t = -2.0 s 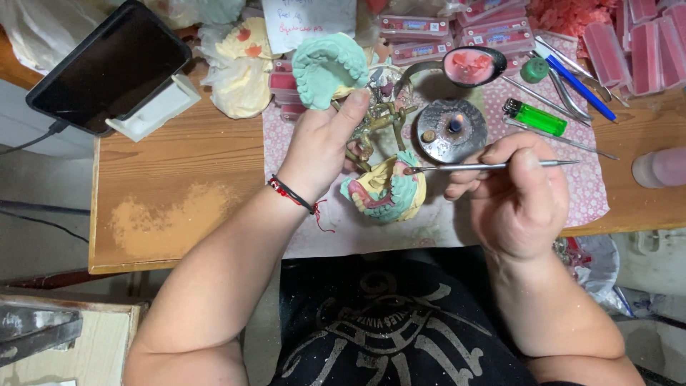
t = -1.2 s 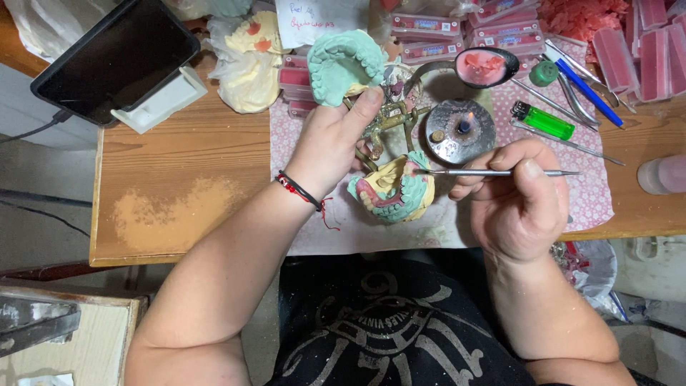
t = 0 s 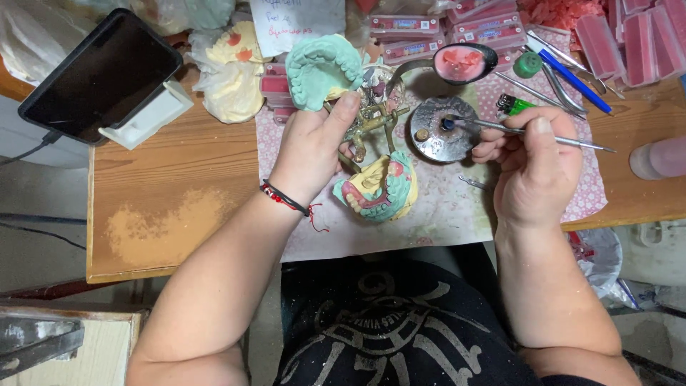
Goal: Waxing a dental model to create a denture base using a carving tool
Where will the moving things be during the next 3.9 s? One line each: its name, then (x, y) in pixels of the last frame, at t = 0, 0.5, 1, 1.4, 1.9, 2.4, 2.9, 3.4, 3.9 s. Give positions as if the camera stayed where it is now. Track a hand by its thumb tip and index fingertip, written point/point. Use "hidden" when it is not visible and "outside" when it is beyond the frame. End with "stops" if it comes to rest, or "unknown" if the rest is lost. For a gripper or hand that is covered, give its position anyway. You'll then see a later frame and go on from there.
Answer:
metal wax carving tool: (530, 134) (527, 138) (527, 137) (507, 170) (472, 193) (473, 196) (475, 197) (476, 203) (475, 208)
right hand: (535, 120)/(517, 123) (538, 122)/(518, 125) (537, 124)/(518, 127) (517, 168)/(492, 164) (479, 199)/(450, 189) (480, 202)/(452, 190) (482, 206)/(451, 191) (485, 210)/(453, 196) (481, 217)/(450, 206)

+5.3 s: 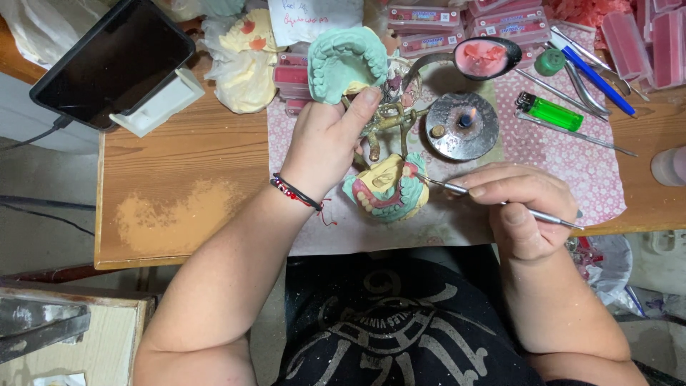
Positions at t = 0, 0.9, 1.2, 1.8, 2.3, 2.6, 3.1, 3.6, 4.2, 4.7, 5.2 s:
metal wax carving tool: (497, 200) (498, 197) (499, 196) (609, 120) (566, 154) (564, 164) stops
green upper dental cast on brass hinge arm: (347, 64) (347, 65) (349, 65) (357, 74) (363, 76) (364, 75) (347, 93) (354, 154) (305, 125) (169, 166) (169, 168)
lower dental cast with pink wax on brass frame: (386, 188) (387, 189) (387, 189) (376, 184) (375, 185) (374, 190) (373, 213) (401, 231) (401, 239) (401, 212) (403, 199)
left hand: (371, 91)/(370, 116) (372, 91)/(367, 126) (373, 92)/(370, 115) (376, 99)/(363, 106) (379, 103)/(360, 108) (382, 105)/(366, 98) (374, 122)/(358, 139) (384, 160)/(367, 115) (345, 136)/(345, 128) (198, 176)/(146, 154) (178, 179)/(105, 149)
right hand: (510, 206)/(475, 197) (510, 203)/(477, 191) (506, 200)/(475, 186) (588, 110)/(561, 100) (547, 145)/(541, 139) (528, 149)/(528, 145) (422, 142)/(387, 141) (433, 136)/(392, 180) (443, 146)/(402, 194) (476, 132)/(425, 163) (486, 134)/(442, 153)

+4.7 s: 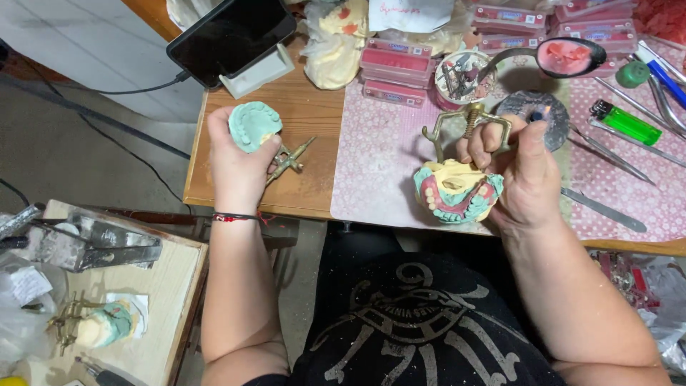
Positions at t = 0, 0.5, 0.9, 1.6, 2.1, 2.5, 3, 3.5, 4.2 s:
metal wax carving tool: (613, 158) (613, 158) (613, 158) (613, 158) (620, 157) (685, 139) (673, 96) (664, 92) (670, 89)
lower dental cast with pink wax on brass frame: (458, 191) (461, 180) (463, 183) (457, 185) (422, 159) (435, 138) (445, 127) stops
left hand: (276, 139)/(241, 113) (266, 135)/(219, 99) (459, 235)/(427, 122) (461, 228)/(441, 143) (435, 205)/(404, 123) (456, 185)/(411, 93) (462, 162)/(422, 78) (458, 167)/(425, 85) (456, 167)/(425, 87)
right hand: (546, 123)/(488, 148) (555, 126)/(506, 141) (559, 134)/(511, 150) (567, 158)/(519, 139) (635, 173)/(627, 174) (644, 139)/(670, 128) (685, 88)/(658, 88) (676, 87)/(648, 87) (682, 88)/(658, 83)

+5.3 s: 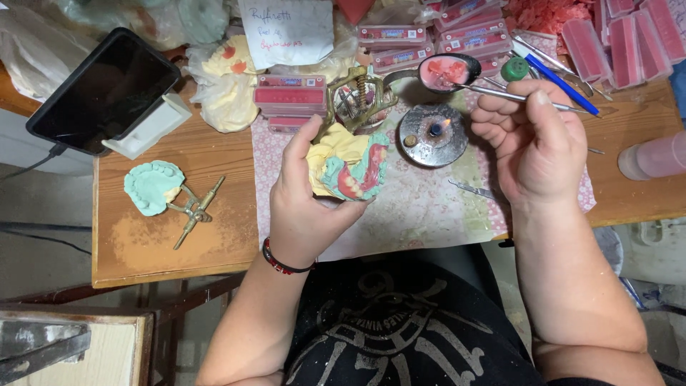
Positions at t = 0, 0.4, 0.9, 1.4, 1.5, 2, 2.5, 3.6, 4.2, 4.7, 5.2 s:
metal wax carving tool: (523, 100) (509, 118) (505, 125) (501, 126) (499, 131) (470, 163) (471, 169) (479, 170) (508, 131) stops
lower dental cast with pink wax on brass frame: (348, 163) (347, 164) (351, 166) (354, 167) (356, 169) (360, 174) (359, 176) (358, 175) stops
left hand: (365, 195)/(313, 123) (362, 191)/(312, 122) (357, 188)/(321, 123) (358, 192)/(326, 124) (360, 195)/(330, 126) (368, 203)/(335, 131) (373, 205)/(333, 129) (376, 206)/(328, 127) (375, 204)/(319, 118) (375, 206)/(322, 126) (375, 206)/(323, 124)
right hand: (533, 92)/(512, 89) (522, 113)/(501, 110) (521, 121)/(501, 117) (519, 122)/(500, 119) (516, 125)/(495, 125) (481, 158)/(462, 157) (477, 173)/(463, 165) (487, 174)/(472, 164) (515, 122)/(496, 123) stops

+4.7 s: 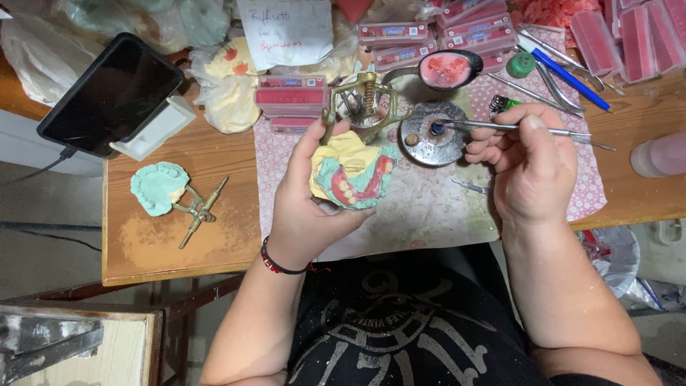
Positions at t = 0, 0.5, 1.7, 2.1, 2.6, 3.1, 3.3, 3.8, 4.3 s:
metal wax carving tool: (514, 128) (514, 129) (445, 213) (430, 224) (439, 220) (431, 228) (439, 220) (463, 202) (523, 99)
right hand: (526, 118)/(504, 118) (524, 119)/(504, 121) (453, 217)/(432, 203) (431, 235)/(416, 209) (437, 235)/(425, 207) (431, 241)/(415, 217) (437, 233)/(423, 208) (475, 210)/(452, 196) (534, 93)/(508, 86)

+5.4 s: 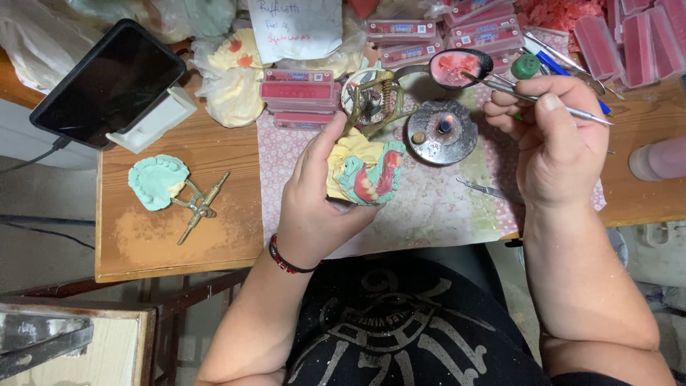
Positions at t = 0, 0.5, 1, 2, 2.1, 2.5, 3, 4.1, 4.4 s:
metal wax carving tool: (536, 100) (525, 94) (533, 92) (513, 124) (513, 124) (512, 125) (469, 160) (472, 180) (476, 172)
left hand: (373, 198)/(338, 120) (372, 200)/(337, 120) (373, 197)/(336, 119) (377, 197)/(338, 137) (376, 196)/(338, 136) (375, 197)/(340, 135) stops
right hand: (541, 97)/(523, 87) (543, 87)/(516, 84) (556, 86)/(528, 81) (525, 119)/(501, 116) (526, 120)/(501, 116) (523, 121)/(500, 117) (478, 155)/(459, 152) (481, 178)/(456, 173) (483, 176)/(460, 170)

